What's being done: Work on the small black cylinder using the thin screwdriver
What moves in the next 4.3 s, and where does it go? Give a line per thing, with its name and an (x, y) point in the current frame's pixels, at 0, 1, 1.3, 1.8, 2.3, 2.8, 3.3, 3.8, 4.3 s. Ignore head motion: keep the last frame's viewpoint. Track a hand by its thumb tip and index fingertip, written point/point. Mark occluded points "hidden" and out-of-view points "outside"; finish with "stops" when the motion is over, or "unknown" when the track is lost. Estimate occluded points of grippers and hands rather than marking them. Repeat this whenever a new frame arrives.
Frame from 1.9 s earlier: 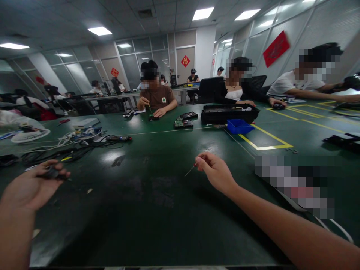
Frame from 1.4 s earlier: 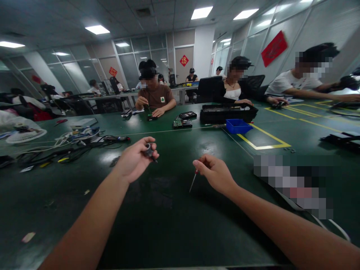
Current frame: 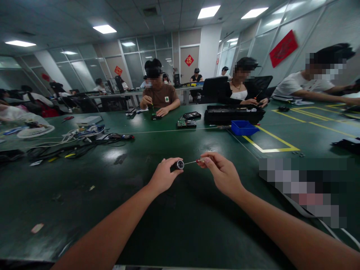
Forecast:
thin red-handled screwdriver: (196, 162) (192, 167) (192, 168) (194, 165) (199, 164) (199, 159) stops
right hand: (204, 158)/(200, 157) (195, 172)/(192, 166) (194, 176)/(191, 168) (200, 168)/(196, 165) (206, 159)/(200, 157) (207, 154)/(203, 155) (209, 151)/(206, 155) (206, 158)/(202, 157) (210, 155)/(206, 156)

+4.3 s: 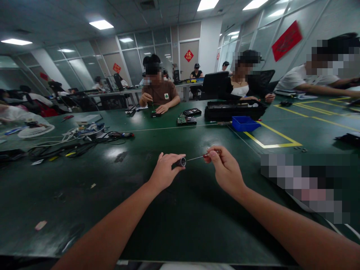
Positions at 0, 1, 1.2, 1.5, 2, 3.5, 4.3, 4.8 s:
thin red-handled screwdriver: (201, 157) (201, 163) (200, 164) (200, 164) (200, 163) (198, 164) (198, 164) (198, 160)
small black cylindrical connector: (181, 162) (173, 157) (171, 166) (171, 171) (164, 156) hidden hidden hidden
small round connector insert: hidden (177, 172) (177, 172) (176, 172) (171, 157) hidden hidden hidden
left hand: (183, 166)/(185, 156) (176, 161)/(178, 152) (178, 169)/(178, 161) (177, 175)/(177, 171) (172, 159)/(172, 156) unknown
right hand: (210, 152)/(206, 153) (202, 155)/(202, 158) (202, 155)/(202, 159) (201, 157)/(200, 159) (201, 157)/(200, 159) (199, 157)/(198, 159) (199, 157)/(199, 159) (204, 155)/(200, 155)

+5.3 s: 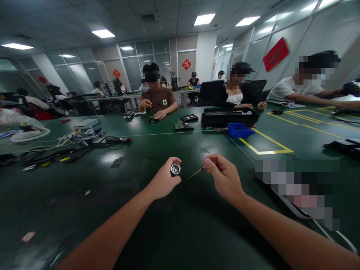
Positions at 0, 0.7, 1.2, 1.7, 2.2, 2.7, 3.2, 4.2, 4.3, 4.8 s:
thin red-handled screwdriver: (200, 170) (193, 166) (193, 167) (194, 169) (193, 166) (195, 164) (194, 168) stops
right hand: (205, 160)/(203, 163) (198, 165)/(197, 163) (197, 164)/(199, 168) (200, 163)/(196, 163) (198, 163)/(197, 162) (205, 157)/(201, 159) (199, 166)/(196, 165) (197, 167)/(196, 167) (198, 165)/(196, 168) (200, 165)/(196, 165)

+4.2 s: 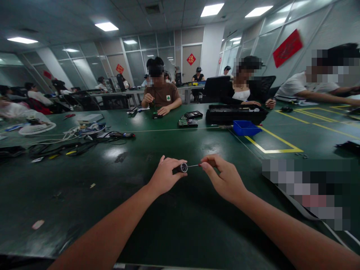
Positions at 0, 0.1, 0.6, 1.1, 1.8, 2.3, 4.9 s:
thin red-handled screwdriver: (198, 166) (200, 167) (200, 166) (199, 166) (204, 161) (207, 155) (202, 158)
small black cylindrical connector: (182, 168) (184, 170) (182, 168) (181, 168) (182, 165) (185, 175) hidden
left hand: (186, 174)/(188, 163) (187, 176)/(189, 164) (186, 174)/(187, 163) (186, 173)/(187, 162) (185, 171)/(187, 160) (190, 180)/(193, 168) unknown
right hand: (202, 164)/(200, 163) (203, 162)/(201, 164) (205, 161)/(201, 162) (206, 160)/(202, 162) (216, 151)/(211, 154) (222, 149)/(216, 151) (211, 153)/(207, 154)

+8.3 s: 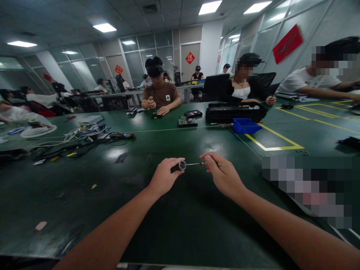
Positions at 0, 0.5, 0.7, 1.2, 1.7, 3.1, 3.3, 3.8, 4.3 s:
right hand: (206, 158)/(200, 158) (209, 151)/(205, 158) (210, 151)/(205, 156) (207, 158)/(204, 157) (201, 161)/(204, 165) (210, 150)/(205, 155) (207, 153)/(203, 155) (204, 155)/(203, 161) (202, 161)/(198, 162)

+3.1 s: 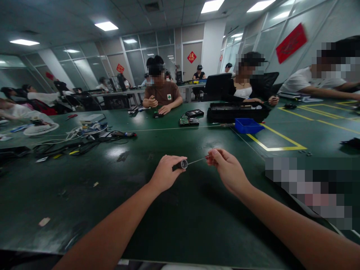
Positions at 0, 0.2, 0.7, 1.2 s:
right hand: (212, 150)/(207, 154) (210, 152)/(205, 155) (206, 154)/(205, 160) (204, 161)/(200, 161)

